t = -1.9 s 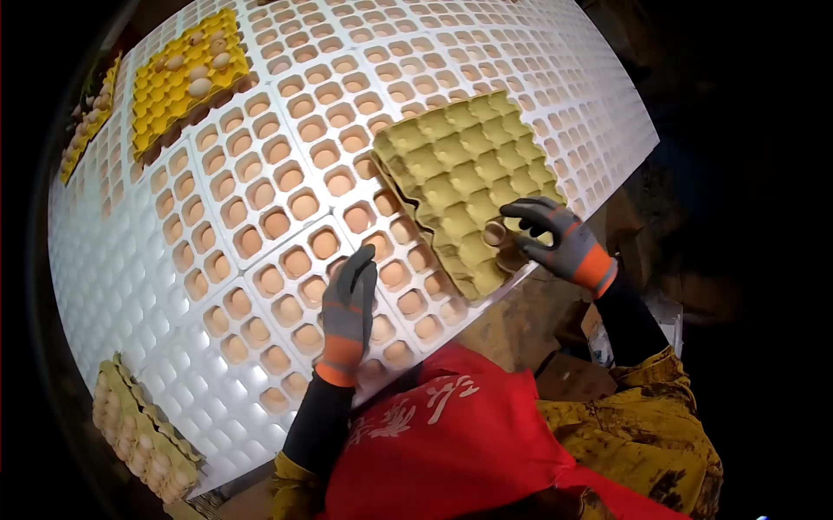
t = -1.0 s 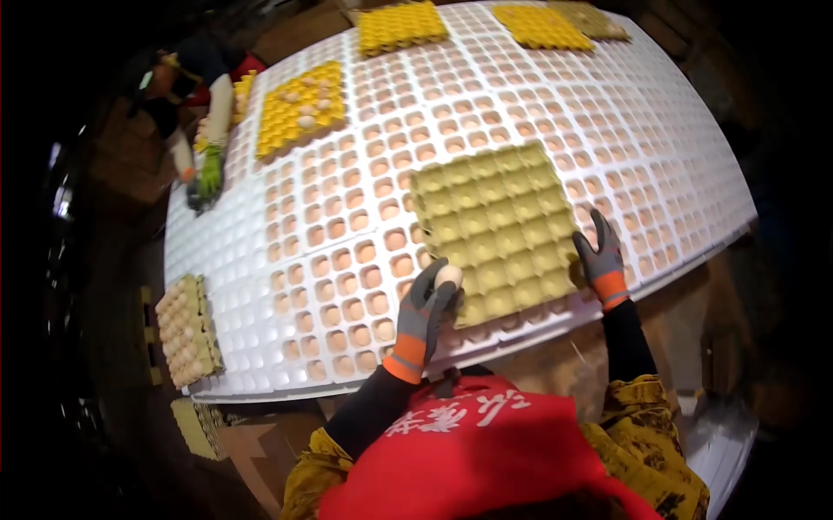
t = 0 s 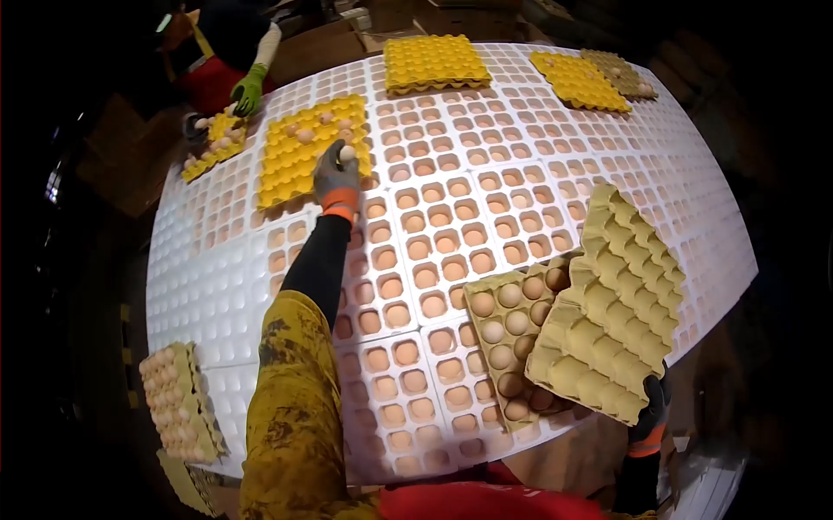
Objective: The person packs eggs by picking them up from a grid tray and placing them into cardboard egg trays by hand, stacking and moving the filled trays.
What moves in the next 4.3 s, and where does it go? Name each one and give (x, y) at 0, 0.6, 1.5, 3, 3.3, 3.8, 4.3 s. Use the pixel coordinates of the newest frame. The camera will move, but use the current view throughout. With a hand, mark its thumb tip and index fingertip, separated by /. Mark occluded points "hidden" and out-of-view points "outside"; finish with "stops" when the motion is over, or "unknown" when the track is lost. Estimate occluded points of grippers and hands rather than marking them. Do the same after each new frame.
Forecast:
olive cardboard egg tray: (609, 305) (636, 221) (654, 236) (568, 253) stops
olive cardboard egg tray: (521, 338) (537, 332) (494, 339) (370, 372) stops
pale egg: (348, 153) (324, 174) stops
brown egg: hidden (517, 409) (517, 409) (296, 432) hidden hidden hidden
light brown egg: hidden (542, 399) (542, 399) (366, 428) hidden hidden hidden
handful of brown eggs: hidden hidden hidden hidden hidden (305, 384) (232, 408)
handful of brown eggs: hidden hidden hidden hidden hidden (321, 387) (302, 397)
left hand: (353, 162)/(340, 147) (500, 376)/(491, 363) (419, 385)/(413, 369) (288, 441)/(288, 424) (317, 424)/(310, 397) (307, 398)/(291, 370) (243, 415)/(229, 399)
right hand: (655, 377)/(654, 350) (672, 306)/(666, 293) (593, 355)/(595, 330) (354, 452)/(344, 426) (337, 425)/(328, 406) (331, 397)/(325, 382) (296, 411)/(300, 385)

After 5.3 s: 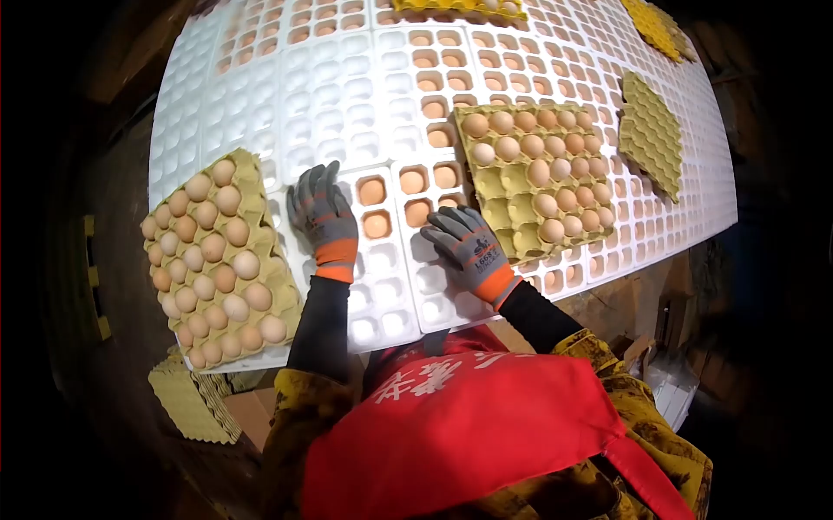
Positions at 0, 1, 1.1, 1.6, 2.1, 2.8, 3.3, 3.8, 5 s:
pale egg: (483, 152) (474, 123) (479, 116) (482, 150) stops
handful of brown eggs: hidden hidden hidden (541, 146) (591, 127) (625, 176) (622, 212) (474, 268) (480, 291)
handful of brown eggs: hidden hidden hidden hidden hidden (520, 128) (540, 174) (359, 278) (394, 275)
left hand: (333, 189)/(331, 162) (473, 119)/(471, 107) (479, 116)/(473, 103) (490, 156)/(478, 135) (488, 129)/(484, 107) (531, 134)/(530, 118) (547, 186)/(540, 164) (381, 282)/(357, 262) (398, 331)/(406, 314)
right hand: (443, 252)/(430, 227) (539, 155)/(533, 142) (551, 148)/(543, 136) (543, 160)/(542, 134) (598, 124)/(579, 106) (631, 174)/(615, 164) (626, 217)/(615, 202) (480, 279)/(475, 245) (521, 317)/(520, 293)

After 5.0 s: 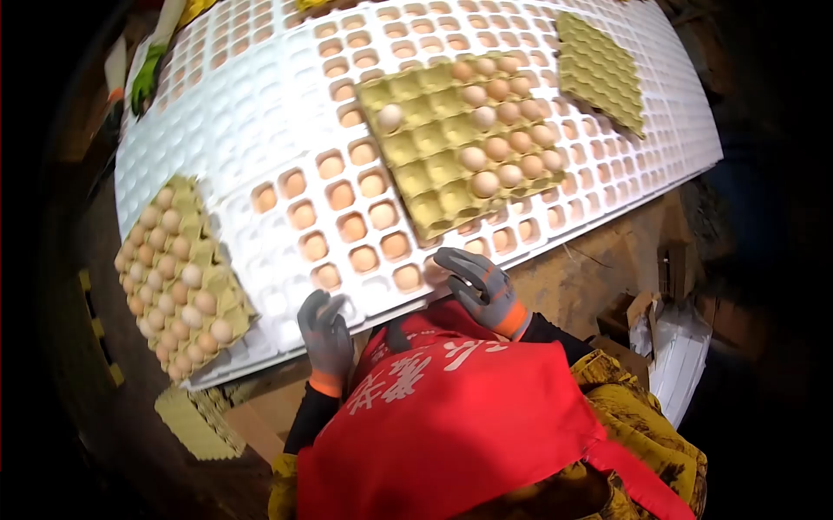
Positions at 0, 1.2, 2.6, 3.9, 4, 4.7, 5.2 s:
handful of light brown eggs: (479, 172) (486, 153) (266, 340) hidden hidden hidden hidden
handful of brown eggs: hidden (569, 131) (287, 299) hidden hidden hidden hidden
handful of brown eggs: hidden hidden hidden (547, 134) (550, 129) (569, 101) (555, 81)
left hand: (337, 317)/(336, 298) (484, 162)/(480, 137) (287, 333)/(271, 320) (411, 229)/(408, 196) (487, 192)/(489, 158) (519, 124)/(516, 106) (510, 103)/(498, 77)
right hand: (456, 284)/(444, 256) (573, 140)/(559, 121) (297, 303)/(279, 288) (558, 155)/(555, 130) (550, 150)/(543, 124) (567, 109)/(562, 89) (556, 92)/(552, 72)

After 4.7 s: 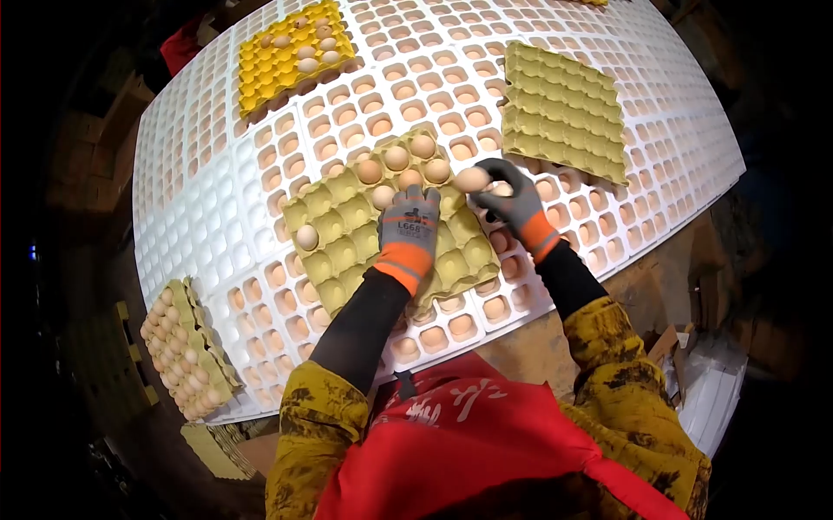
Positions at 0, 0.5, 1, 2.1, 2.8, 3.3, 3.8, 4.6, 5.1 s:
handful of brown eggs: (482, 182) (457, 163) (347, 366) hidden hidden hidden hidden hidden hidden
handful of brown eggs: hidden (414, 181) (258, 337) (235, 259) hidden hidden hidden hidden hidden
pair of brown eggs: hidden hidden (374, 184) (374, 184) (374, 184) (373, 186) (361, 171) (213, 274) hidden
pair of brown eggs: hidden hidden (405, 152) (405, 152) (405, 152) (428, 155) (438, 156) (226, 236) hidden
left hand: (431, 220)/(425, 199) (417, 198)/(403, 169) (263, 343)/(251, 330) (230, 263)/(220, 249) (251, 220)/(241, 200) (362, 190)/(365, 170) (355, 176)/(354, 162) (213, 276)/(199, 266) (230, 206)/(208, 193)
right hand: (476, 195)/(474, 167) (459, 177)/(456, 150) (359, 377)/(333, 350) (232, 219)/(222, 203) (405, 161)/(387, 136) (419, 142)/(408, 121) (436, 145)/(415, 139) (211, 223)/(202, 209) (279, 233)/(272, 208)

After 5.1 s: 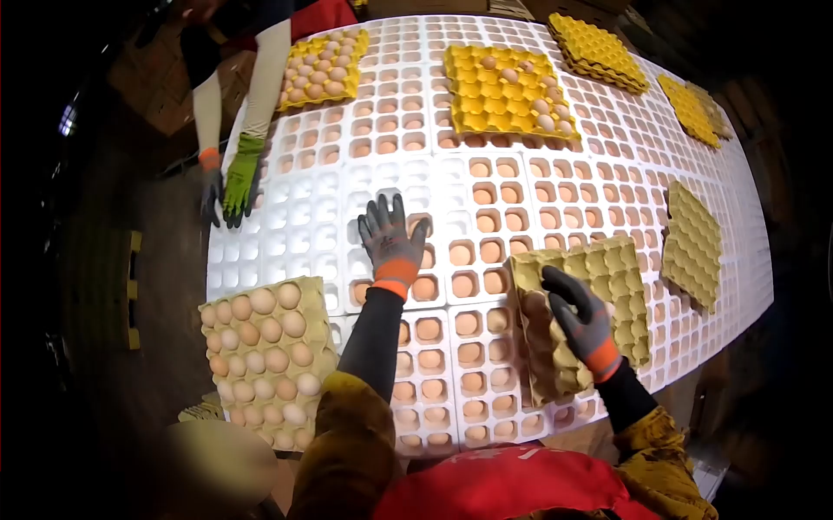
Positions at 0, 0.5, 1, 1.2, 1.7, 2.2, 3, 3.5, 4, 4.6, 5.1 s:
olive cardboard egg tray: (582, 316) (582, 316) (582, 316) (582, 316) (582, 316) (582, 316) (665, 284) (709, 247) (694, 239) (685, 216) (641, 214)
pale egg: (533, 298) (533, 298) (558, 311) (578, 322) (529, 112) (522, 119) stops
pale egg: (601, 308) (601, 309) (610, 332) (584, 327) (553, 198) (516, 103) stops
left hand: (417, 221)/(392, 193) (486, 356)/(484, 326) (561, 332)/(561, 308) (576, 350)/(578, 318) (483, 339)/(456, 312) (482, 337)/(458, 310) (652, 363)/(641, 330) (592, 399)/(591, 380) (569, 401)/(565, 384) (476, 451)/(470, 431) (215, 416)/(211, 404)
right hand: (564, 299)/(559, 271) (617, 330)/(618, 303) (628, 339)/(622, 311) (593, 330)/(581, 302) (530, 111)/(533, 102) (576, 119)/(575, 100) (702, 336)/(700, 324) (689, 266)/(696, 279) (682, 270)/(684, 279) (674, 286)/(685, 273) (437, 372)/(423, 357)

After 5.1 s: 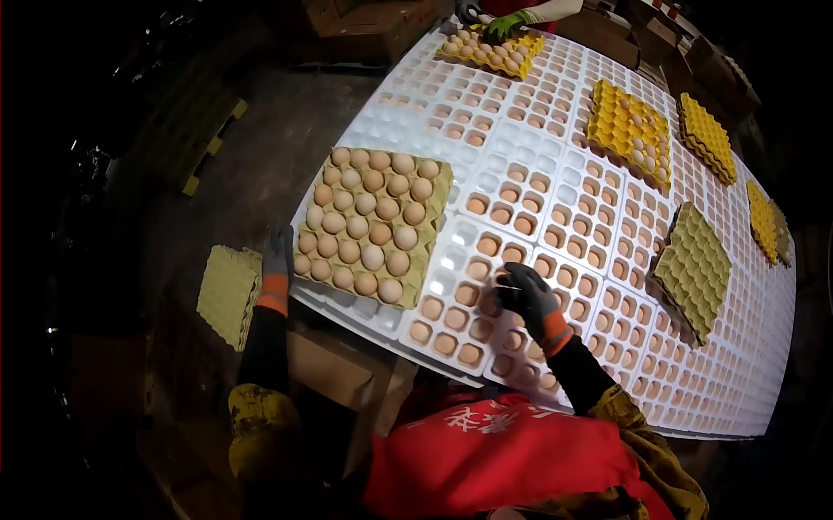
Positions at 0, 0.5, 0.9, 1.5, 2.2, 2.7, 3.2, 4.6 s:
olive cardboard egg tray: (368, 225) (371, 223) (490, 274) (575, 296) stops
handful of brown eggs: hidden hidden hidden (543, 347) (550, 351) (540, 319) (534, 276) hidden
handful of light brown eggs: hidden hidden hidden hidden (611, 350) (635, 324) (616, 257) hidden
left hand: (287, 232)/(287, 224) (306, 207)/(324, 212) (405, 252)/(409, 239) (524, 307)/(527, 280) (540, 358)/(552, 339) (553, 331)/(558, 308) (537, 287)/(539, 255) (485, 143)/(493, 132)
right hand: (522, 273)/(512, 263) (427, 226)/(429, 223) (575, 288)/(569, 276) (643, 341)/(651, 324) (602, 351)/(603, 334) (627, 334)/(626, 305) (612, 268)/(619, 243) (637, 199)/(637, 184)

